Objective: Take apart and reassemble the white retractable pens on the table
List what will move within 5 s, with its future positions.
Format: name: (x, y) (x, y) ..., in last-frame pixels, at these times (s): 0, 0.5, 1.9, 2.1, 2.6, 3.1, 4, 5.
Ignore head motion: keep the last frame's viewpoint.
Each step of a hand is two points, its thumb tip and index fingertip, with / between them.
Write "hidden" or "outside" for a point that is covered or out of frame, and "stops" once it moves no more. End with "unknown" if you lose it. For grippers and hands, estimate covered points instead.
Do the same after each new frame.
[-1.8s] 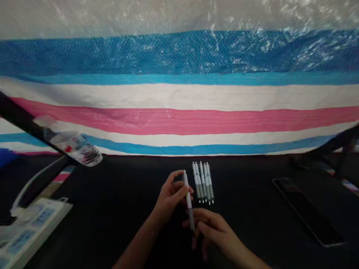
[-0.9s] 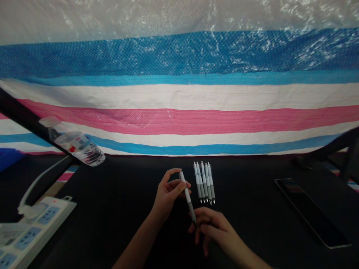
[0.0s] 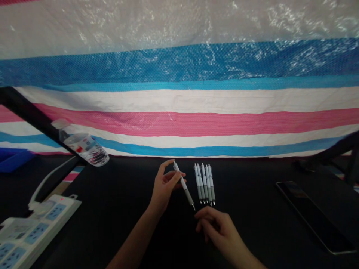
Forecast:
white retractable pen with grey grip: (198, 184) (198, 184) (222, 194) (224, 191) (192, 201) (188, 206) (187, 200) (187, 201)
left hand: (183, 171)/(174, 163) (193, 173)/(190, 162) (190, 208)/(201, 199) (189, 207)/(200, 202) (183, 189)/(184, 186) (186, 193)/(183, 195) (188, 192)/(186, 184) (187, 191)/(185, 183)
right hand: (199, 219)/(194, 221) (200, 209)/(194, 205) (237, 199)/(239, 202) (247, 195)/(249, 200) (208, 213)/(206, 210) (199, 218)/(191, 238) (195, 222)/(193, 230) (193, 227)/(193, 236)

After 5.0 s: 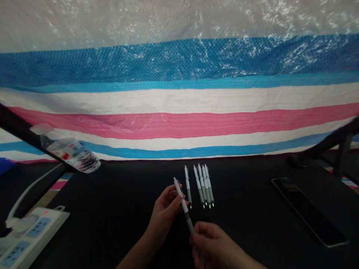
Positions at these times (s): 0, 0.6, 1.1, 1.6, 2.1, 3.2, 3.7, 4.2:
white retractable pen with grey grip: (184, 205) (173, 197) (184, 207) (184, 207) (184, 208) (185, 205) (184, 210) (183, 209)
left hand: (183, 195)/(181, 186) (167, 184)/(165, 178) (185, 200)/(183, 196) (182, 197)/(180, 192) (183, 198)/(181, 193) (182, 197)/(181, 192) (184, 199)/(178, 181) (183, 197)/(175, 179)
right hand: (191, 232)/(192, 241) (188, 250)/(194, 246) (191, 235)/(198, 238) (193, 229)/(196, 236) (197, 216)/(190, 237) (196, 221)/(195, 238) (196, 217)/(192, 226) (195, 218)/(192, 225)

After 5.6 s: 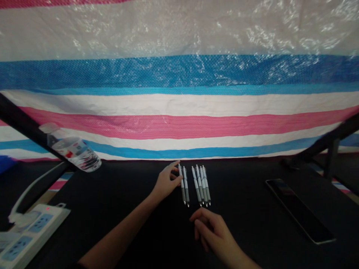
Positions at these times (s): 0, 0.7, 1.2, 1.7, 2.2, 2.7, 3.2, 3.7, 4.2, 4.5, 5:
white retractable pen with grey grip: (196, 185) (194, 186) (216, 198) (185, 206) (184, 207) (183, 207) (183, 206) (182, 206) (173, 198) (173, 198) (184, 208)
left hand: (182, 177)/(180, 162) (188, 207)/(193, 197) (187, 205)/(191, 192) (177, 192)/(173, 185) (180, 195)/(182, 196) (177, 191)/(181, 192) (177, 190)/(180, 190) (177, 190)/(180, 190) (163, 181)/(166, 180) (163, 181)/(166, 180) (182, 199)/(184, 199)
right hand: (193, 219)/(190, 224) (197, 214)/(196, 217) (229, 205)/(229, 204) (199, 219)/(198, 208) (191, 223)/(186, 238) (192, 217)/(188, 234) (193, 218)/(189, 231) (194, 219)/(188, 233) (187, 242)/(195, 239) (188, 241)/(195, 239) (189, 233)/(195, 236)

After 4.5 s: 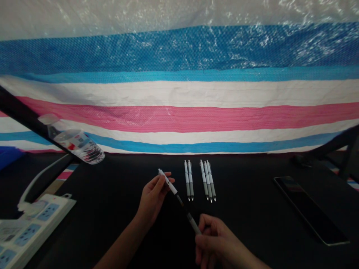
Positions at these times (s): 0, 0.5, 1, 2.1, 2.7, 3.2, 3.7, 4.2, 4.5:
white retractable pen with grey grip: (176, 194) (188, 204) (187, 201) (187, 203) (185, 204) (184, 203) (184, 202) (182, 195) (182, 182)
left hand: (166, 176)/(169, 174) (186, 194)/(188, 194) (183, 191)/(185, 191) (185, 193)/(186, 195) (186, 193)/(181, 177) (185, 191)/(178, 174) (184, 189)/(177, 175) (181, 182)/(174, 170) (186, 172)/(180, 160)
right hand: (192, 236)/(198, 233) (192, 228)/(199, 230) (197, 217)/(197, 230) (195, 217)/(197, 235) (196, 219)/(188, 219) stops

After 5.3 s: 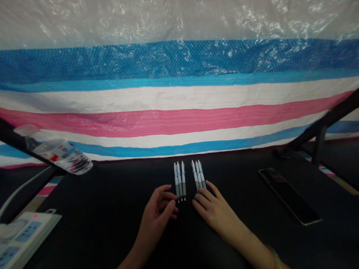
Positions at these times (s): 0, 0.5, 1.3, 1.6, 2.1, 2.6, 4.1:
white retractable pen with grey grip: (196, 178) (201, 191) (183, 215) (187, 218) (182, 215) (182, 216) (182, 210)
left hand: (176, 200)/(171, 188) (171, 198)/(167, 190) (170, 208)/(168, 220) (170, 209)/(168, 225) (165, 209)/(165, 224) (164, 208)/(163, 223) (161, 204)/(158, 218)
right hand: (195, 205)/(191, 203) (212, 206)/(202, 203) (200, 211)/(196, 228) (201, 218)/(197, 221) (205, 211)/(202, 226) (205, 213)/(207, 228) (215, 211)/(214, 213)

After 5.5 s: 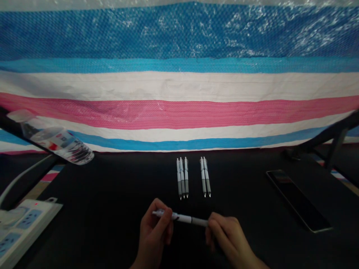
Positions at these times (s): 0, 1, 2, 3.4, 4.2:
white retractable pen with grey grip: (184, 218) (178, 204) (175, 205) (176, 178) (176, 178)
white retractable pen with grey grip: (203, 176) (203, 176) (203, 176) (203, 176) (219, 207)
left hand: (171, 205)/(167, 220) (178, 196)/(177, 186) (176, 194)/(167, 177) (176, 201)/(173, 186) (172, 210)/(170, 195)
right hand: (205, 220)/(204, 239) (197, 231)/(190, 225) (198, 232)/(191, 225) (203, 206)/(195, 198) (236, 212)/(241, 215)

